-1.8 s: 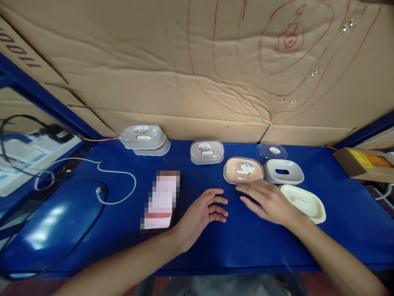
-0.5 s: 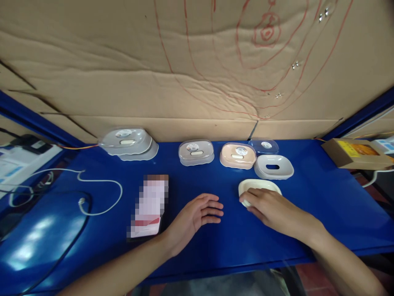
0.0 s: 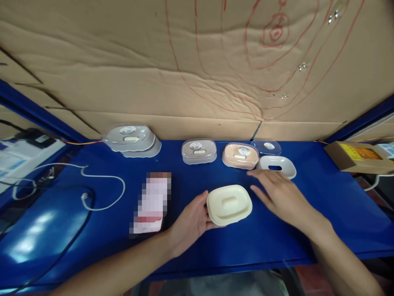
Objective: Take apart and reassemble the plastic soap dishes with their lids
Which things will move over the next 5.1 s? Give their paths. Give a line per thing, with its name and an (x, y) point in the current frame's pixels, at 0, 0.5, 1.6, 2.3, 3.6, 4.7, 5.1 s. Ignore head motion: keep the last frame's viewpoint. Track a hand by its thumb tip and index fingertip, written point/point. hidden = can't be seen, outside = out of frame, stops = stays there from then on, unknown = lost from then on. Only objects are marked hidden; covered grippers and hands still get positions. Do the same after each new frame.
cream soap dish base: (230, 205) (225, 207) (225, 203) (225, 197) (224, 204) (225, 203) (224, 200)
grey slotted soap tray: (276, 167) (251, 183) (226, 203) (225, 198) (225, 203) (225, 204) (223, 201)
clear lid with sticker: (267, 147) (267, 147) (267, 147) (267, 147) hidden (229, 200) (227, 198)
left hand: (210, 192)/(228, 196) (210, 192)/(226, 194) (210, 195)/(221, 194) (208, 194)/(217, 181) (207, 193)/(219, 189) (207, 189)/(220, 188) (206, 187)/(219, 186)
right hand: (254, 188)/(248, 177) (251, 199)/(243, 189) (264, 165)/(262, 157) (239, 189)/(234, 177) unknown

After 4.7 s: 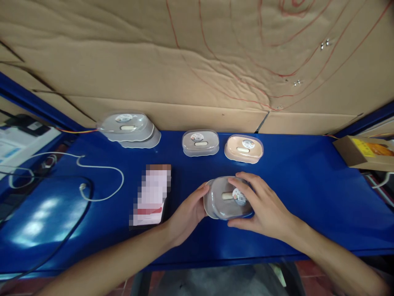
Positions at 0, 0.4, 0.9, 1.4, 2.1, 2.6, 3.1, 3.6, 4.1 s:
cream soap dish base: (228, 197) (227, 194) (227, 192) (235, 178) (240, 167) stops
grey slotted soap tray: (227, 198) (226, 195) (226, 193) (234, 178) (240, 167) stops
clear lid with sticker: (232, 196) (231, 192) (228, 191) (235, 176) (241, 164) stops
left hand: (209, 183)/(222, 182) (208, 181)/(221, 180) (208, 181)/(220, 180) (210, 185)/(217, 179) (211, 188)/(219, 182) (213, 192)/(221, 187) (172, 155)/(164, 195) (178, 169)/(163, 196) (207, 180)/(189, 198)
right hand: (229, 223)/(228, 180) (229, 218)/(229, 176) (231, 212)/(225, 179) (236, 193)/(233, 167) (242, 180)/(238, 160) (244, 179)/(236, 161) (246, 177)/(242, 160) (247, 177)/(245, 161) (245, 179)/(241, 162)

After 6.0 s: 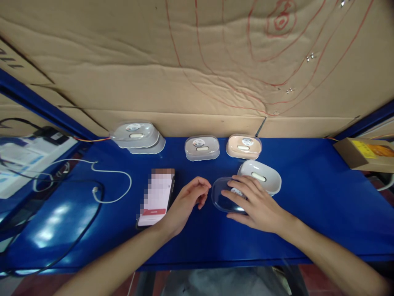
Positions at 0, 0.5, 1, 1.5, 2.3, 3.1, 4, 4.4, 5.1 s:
cream soap dish base: (259, 178) (250, 183) (240, 188) (239, 192) (220, 201) (222, 200) (229, 229) (230, 250) (232, 245)
grey slotted soap tray: (260, 177) (256, 176) (240, 186) (238, 189) (251, 172) (253, 172) (235, 202) stops
clear lid with sticker: (231, 195) (256, 173) (241, 184) (240, 187) (251, 170) (255, 170) (249, 171) (244, 173) (234, 172)
left hand: (209, 187)/(209, 190) (212, 191)/(212, 194) (218, 190)/(225, 190) (219, 192)/(221, 198) (210, 185)/(214, 188) (213, 197)/(211, 179) (224, 227)/(234, 209) (227, 252)/(236, 225) (229, 246)/(233, 222)
right hand: (229, 214)/(224, 193) (250, 186)/(248, 166) (238, 202)/(235, 176) (236, 208)/(235, 177) (247, 184)/(245, 163) (251, 180)/(252, 159) (248, 183)/(244, 163) (244, 183)/(238, 165) (249, 174)/(240, 170)

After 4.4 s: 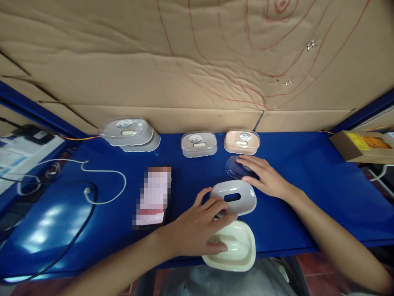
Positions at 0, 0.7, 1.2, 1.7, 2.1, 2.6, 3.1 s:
cream soap dish base: (230, 245) (232, 240) (231, 231) (231, 226) (231, 228) (229, 216) (228, 210)
grey slotted soap tray: (233, 197) (233, 197) (233, 190) (230, 187) (229, 187) (230, 207) (229, 210)
clear lid with sticker: (243, 168) (233, 167) (228, 162) stops
left hand: (227, 247)/(236, 219) (229, 240)/(233, 217) (228, 233)/(232, 209) (229, 230)/(230, 206) (231, 243)/(234, 208) (223, 226)/(239, 219) (224, 233)/(230, 197)
right hand: (243, 178)/(236, 160) (248, 169)/(239, 165) (242, 173)/(235, 163) (244, 183)/(236, 179) (234, 207)/(233, 199) (234, 228)/(238, 227) (236, 205)/(229, 195)

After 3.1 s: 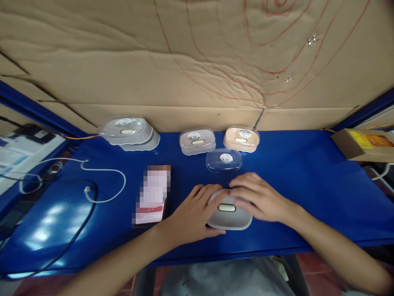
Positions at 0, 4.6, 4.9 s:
cream soap dish base: (227, 209) (222, 192) (222, 191)
grey slotted soap tray: (228, 209) (225, 191) (223, 191)
clear lid with sticker: (224, 160) (225, 188) (224, 188)
left hand: (223, 232)/(229, 196) (221, 209)/(220, 178) (219, 208)/(220, 178)

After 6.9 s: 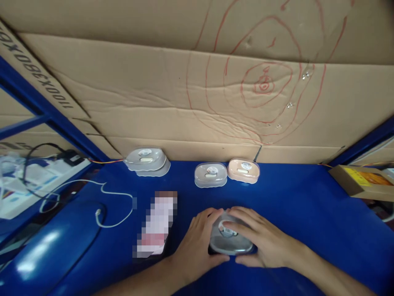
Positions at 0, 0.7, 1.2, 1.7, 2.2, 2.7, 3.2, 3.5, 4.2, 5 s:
cream soap dish base: (231, 242) (231, 238) (232, 257) (239, 279) (239, 275) (244, 265) (255, 224) (253, 218) stops
grey slotted soap tray: (232, 235) (233, 239) (234, 237) (239, 217) (240, 218) (240, 218) (241, 191) (241, 190) stops
clear lid with sticker: (232, 231) (239, 192) stops
peach slotted soap tray: (244, 171) (244, 171) (244, 171) (244, 171) (244, 171) (245, 168) (257, 177) (242, 201) (220, 280) (215, 276)
clear lid with sticker: (244, 168) (244, 168) (244, 168) (244, 168) (244, 168) (247, 165) (261, 174) (246, 197) (210, 207) (209, 201)
cream soap dish base: (243, 172) (243, 172) (243, 172) (243, 172) (243, 172) (245, 169) (256, 178) (241, 203) (220, 277) (215, 278)
left hand: (228, 262)/(223, 211) (214, 258)/(224, 219) (224, 268)/(225, 219) outside/(237, 271) outside/(241, 267) (233, 295)/(243, 262) (251, 240)/(250, 220) (243, 244)/(236, 206) outside/(202, 244) outside/(192, 233)
right hand: (242, 264)/(226, 225) (246, 206)/(238, 190) (241, 258)/(229, 230) (242, 238)/(235, 219) (255, 196)/(248, 182) (247, 177)/(247, 160) (263, 194)/(268, 167) (251, 223)/(252, 186) (214, 227)/(209, 201) outside/(203, 251)

